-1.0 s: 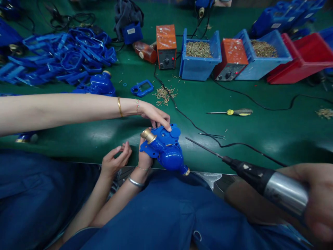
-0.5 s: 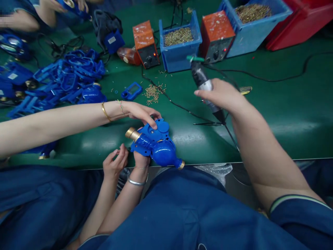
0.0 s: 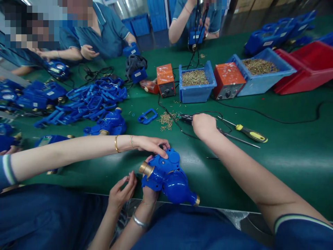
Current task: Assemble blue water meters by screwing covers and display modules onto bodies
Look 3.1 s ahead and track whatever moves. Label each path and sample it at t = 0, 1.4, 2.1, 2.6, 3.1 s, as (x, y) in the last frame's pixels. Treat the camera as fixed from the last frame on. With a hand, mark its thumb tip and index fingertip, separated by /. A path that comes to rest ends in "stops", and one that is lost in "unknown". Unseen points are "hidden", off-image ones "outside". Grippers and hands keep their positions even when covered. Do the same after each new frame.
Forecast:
black and silver electric screwdriver: (204, 123) (195, 121) stops
left hand: (125, 174)/(137, 166) (130, 178)/(133, 172) (131, 167)/(136, 160) stops
right hand: (197, 119)/(197, 121) (177, 124)/(179, 120) (179, 167)/(180, 166) (178, 167)/(178, 168) (192, 140)/(190, 137)

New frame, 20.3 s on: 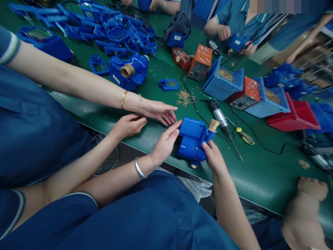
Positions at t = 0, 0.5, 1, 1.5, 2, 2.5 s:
blue water meter with brass fittings: (195, 141) (213, 149) (218, 150) (212, 143) (193, 133) (189, 130)
left hand: (181, 131)/(185, 121) (202, 156)/(221, 149) (195, 164)/(191, 142) (196, 157)/(189, 134) (190, 136)/(182, 118) (187, 127)/(182, 110)

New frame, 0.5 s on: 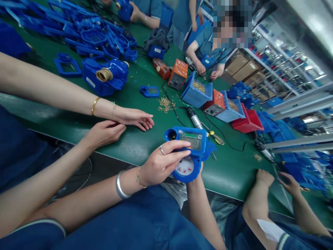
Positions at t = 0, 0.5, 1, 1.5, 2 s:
blue water meter with brass fittings: (188, 152) (193, 153) (187, 147) (172, 139) (169, 136)
left hand: (179, 159)/(194, 152) (174, 168)/(168, 148) (174, 161)/(167, 140) (170, 142)/(162, 126) (167, 134)/(162, 118)

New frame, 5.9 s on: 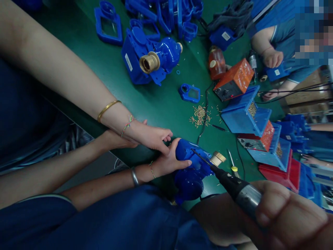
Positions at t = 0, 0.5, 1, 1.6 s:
blue water meter with brass fittings: (191, 170) (191, 171) (191, 172) (187, 159)
black and silver electric screwdriver: (250, 199) (226, 165) (218, 154) (226, 152)

